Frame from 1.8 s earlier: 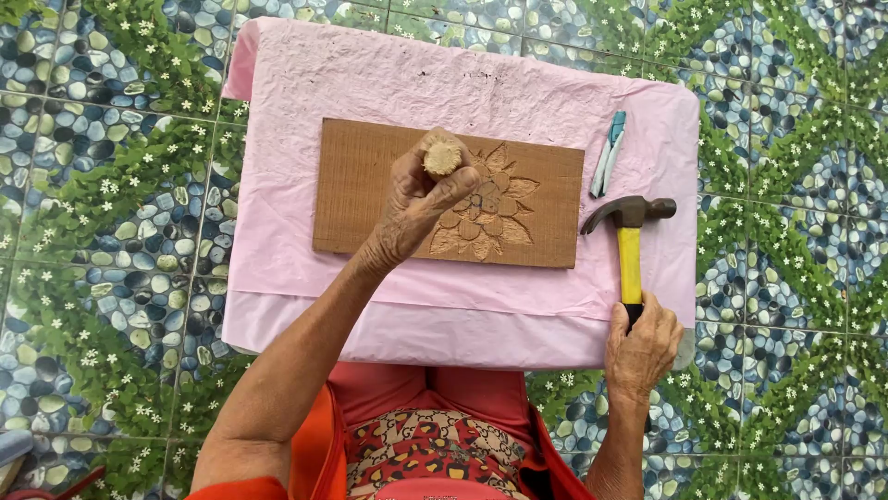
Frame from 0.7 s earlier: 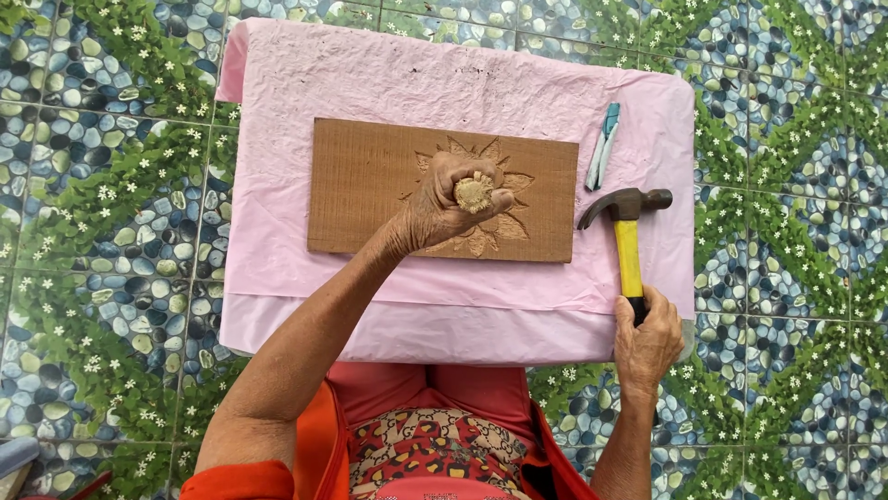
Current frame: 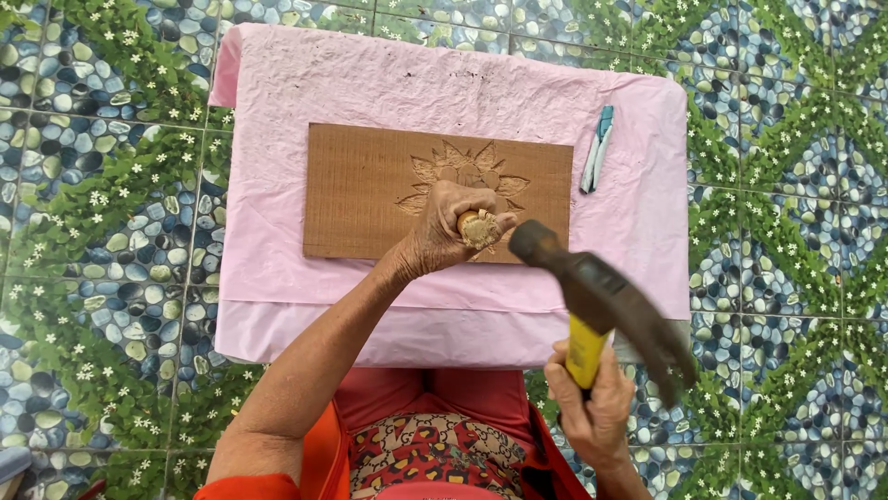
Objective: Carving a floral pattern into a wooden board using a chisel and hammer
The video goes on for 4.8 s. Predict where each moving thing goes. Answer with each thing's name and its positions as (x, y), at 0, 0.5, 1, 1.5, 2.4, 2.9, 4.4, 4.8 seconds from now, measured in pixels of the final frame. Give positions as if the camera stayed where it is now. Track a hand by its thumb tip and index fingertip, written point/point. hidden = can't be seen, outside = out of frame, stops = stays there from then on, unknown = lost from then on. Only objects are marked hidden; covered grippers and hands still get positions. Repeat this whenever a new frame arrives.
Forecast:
wood-handled chisel: (472, 224) (460, 221) (457, 236) (455, 246) (457, 257) (460, 258) (390, 197) (427, 195)
claw hammer with yellow and black handle: (588, 337) (555, 328) (539, 331) (515, 387) (519, 402) (529, 392) (581, 393) (574, 373)
left hand: (515, 219)/(484, 228) (477, 228)/(488, 226) (503, 248)/(488, 238) (499, 244)/(466, 252) (498, 262)/(468, 274) (500, 272)/(476, 284) (438, 180)/(418, 200) (477, 188)/(444, 204)
right hand: (556, 368)/(557, 349) (523, 352)/(537, 321) (525, 344)/(541, 323) (532, 366)/(524, 358) (522, 393)/(524, 369) (544, 377)/(530, 371) (555, 380)/(572, 406) (542, 374)/(545, 369)

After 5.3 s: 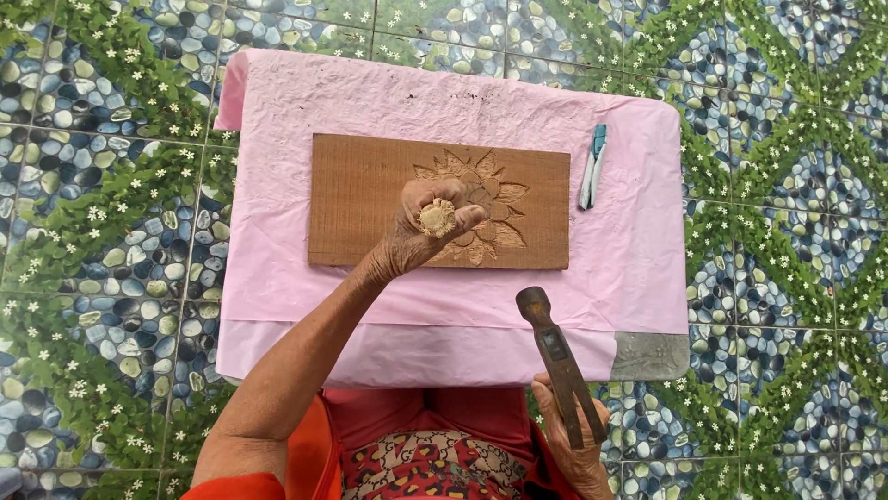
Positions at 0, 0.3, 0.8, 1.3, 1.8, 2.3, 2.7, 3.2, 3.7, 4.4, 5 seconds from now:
wood-handled chisel: (437, 217) (452, 233) (463, 260) (466, 262) (470, 266) (467, 258) (318, 193) (314, 224) (314, 247) (357, 217) (429, 160)
claw hammer with yellow and black handle: (566, 383) (566, 379) (529, 394) (533, 388) (539, 419) (543, 398) (637, 317) (575, 271) (592, 306) (567, 289) (567, 287)
wooden board with carved flower: (440, 203) (440, 203) (440, 203) (440, 203) (440, 203) (440, 203) (440, 203) (438, 190) (449, 222) (433, 223) (440, 224)
left hand: (482, 212)/(446, 222) (494, 229)/(470, 236) (499, 249)/(475, 263) (506, 258)/(483, 271) (506, 263)/(481, 273) (506, 257)/(481, 267) (363, 184)/(349, 177) (348, 231)/(332, 194) (356, 256)/(357, 218) (428, 251)/(419, 181) (464, 144)/(453, 143)
right hand: (536, 389)/(537, 381) (535, 385)/(540, 375) (541, 376)/(528, 371) (542, 378)/(537, 364) (535, 395)/(533, 385) (529, 400)/(543, 376) (604, 322)/(595, 326) (552, 258)/(557, 266) (570, 295)/(572, 295) (544, 277)/(542, 281) (544, 277)/(541, 277)

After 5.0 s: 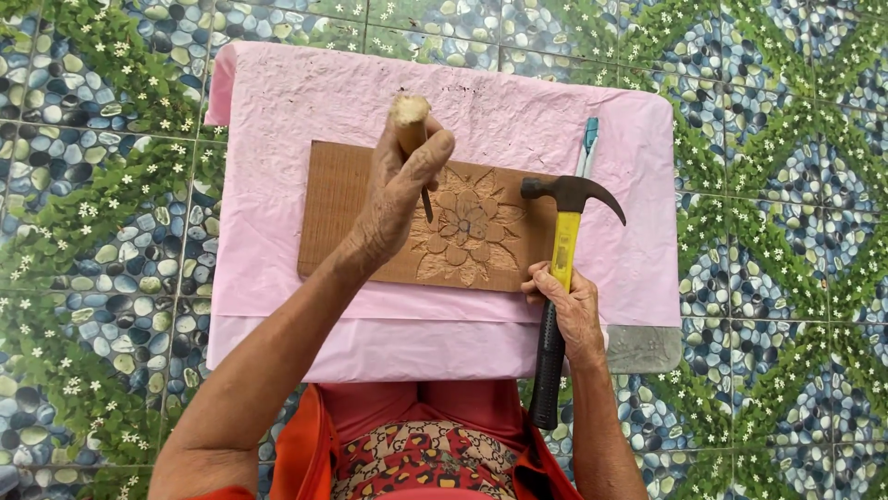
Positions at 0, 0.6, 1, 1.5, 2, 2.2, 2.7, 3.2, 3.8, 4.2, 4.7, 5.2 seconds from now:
wood-handled chisel: (416, 153) (473, 158) (474, 160) (504, 188) (524, 233) (521, 231) (521, 226) (516, 214) stops
claw hammer with yellow and black handle: (559, 281) (560, 280) (559, 281) (560, 281) (559, 281) (559, 281) (559, 282) (561, 282) (654, 280) (678, 303) (686, 291) (636, 306)
left hand: (450, 136)/(441, 135) (495, 164)/(491, 143) (496, 169)/(495, 155) (538, 195)/(541, 178) (566, 247)/(551, 232) (562, 240)/(548, 227) (561, 235)/(549, 223) (545, 216)/(535, 208) (557, 200)/(531, 207) (558, 199)/(534, 208) stops
right hand: (537, 270)/(534, 271) (536, 271)/(534, 272) (535, 271)/(532, 272) (535, 271)/(534, 271) (535, 275)/(534, 282) (535, 275)/(535, 280) (534, 274)/(532, 276) (538, 275)/(536, 274) (635, 292)/(619, 276) (657, 317)/(640, 294) (653, 304)/(649, 297) (617, 312)/(609, 305)

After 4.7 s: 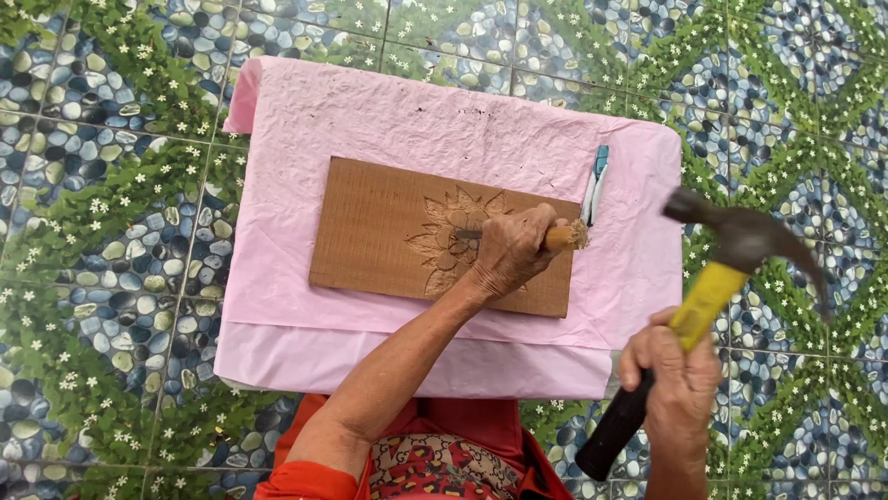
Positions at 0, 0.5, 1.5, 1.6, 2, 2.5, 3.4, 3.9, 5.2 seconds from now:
wood-handled chisel: (527, 236) (527, 237) (528, 236) (527, 235) (525, 235) (523, 235) (521, 235) (519, 235) (511, 229)
claw hammer with yellow and black handle: (690, 322) (639, 334) (631, 335) (706, 331) (642, 343) (651, 338) (668, 337) (689, 331) (675, 321)
left hand: (565, 223)/(544, 232) (564, 222)/(546, 228) (555, 232)/(549, 226) (551, 231)/(547, 225) (542, 229)/(545, 223) (542, 229)/(545, 225) (541, 231)/(543, 222) (541, 230)/(542, 221) (535, 225)/(532, 215)
right hand: (657, 333)/(652, 326) (620, 339)/(612, 331) (618, 335)/(605, 329) (679, 337)/(671, 331) (626, 349)/(614, 346) (638, 334)/(626, 331) (652, 339)/(642, 333) (674, 331)/(667, 332) (661, 319)/(657, 330)

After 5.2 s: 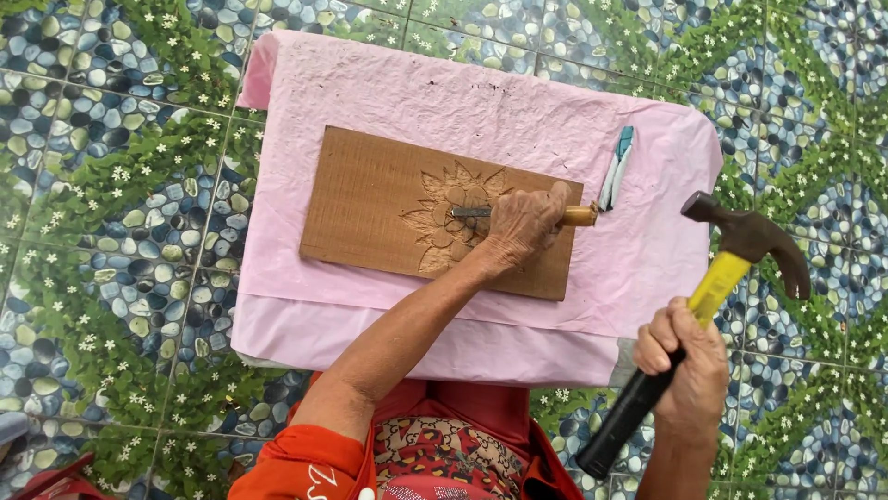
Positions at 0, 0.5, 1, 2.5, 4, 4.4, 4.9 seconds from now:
wood-handled chisel: (529, 214) (522, 213) (516, 211) (504, 207) (502, 207) (499, 203) (361, 196)
claw hammer with yellow and black handle: (695, 312) (649, 320) (631, 325) (665, 313) (630, 308) (655, 310) (639, 324)
left hand: (554, 211)/(552, 200) (545, 213)/(548, 196) (539, 207)/(540, 196) (530, 224)/(532, 194) (522, 218)/(538, 174) (532, 208)/(528, 190) (422, 199)/(397, 176)
right hand: (680, 310)/(675, 321) (636, 308)/(634, 309) (616, 320)/(608, 318) (657, 306)/(648, 310) (625, 293)/(620, 300) (638, 307)/(629, 307) (617, 315)/(642, 300)

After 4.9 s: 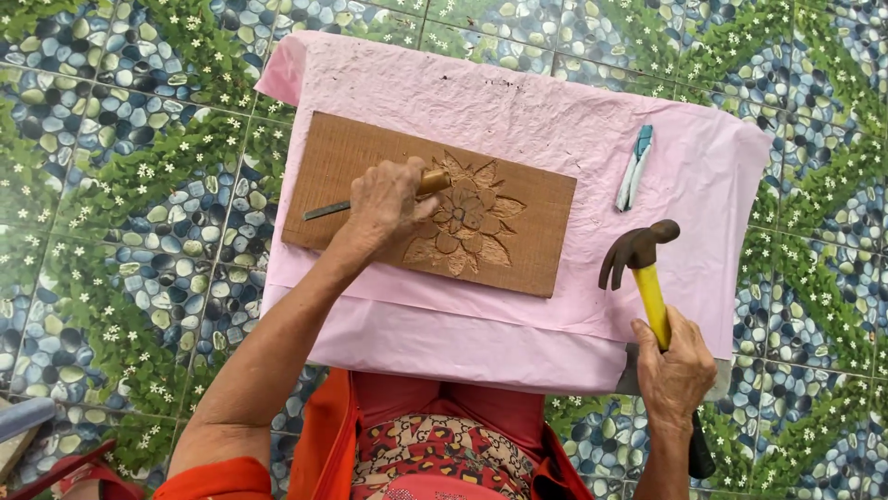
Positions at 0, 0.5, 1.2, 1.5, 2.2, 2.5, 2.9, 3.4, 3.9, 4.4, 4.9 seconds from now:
wood-handled chisel: (380, 197) (372, 204) (267, 270) (272, 273) (286, 279) stops
wooden board with carved flower: (429, 204) (429, 204) (435, 206) (438, 209) (445, 214) stops
left hand: (440, 200)/(415, 178) (424, 198)/(409, 181) (338, 268)/(290, 217) (332, 261)/(293, 217) (342, 264)/(304, 227) stops
right hand: (637, 321)/(664, 307) (630, 312)/(652, 300) (461, 226)/(446, 252) (445, 215)/(449, 204) (449, 210)/(459, 212) (536, 153)/(537, 149) (458, 216)/(458, 210) (449, 211)/(459, 206) (451, 215)/(461, 211) (447, 213)/(458, 212) (471, 202)/(443, 194)

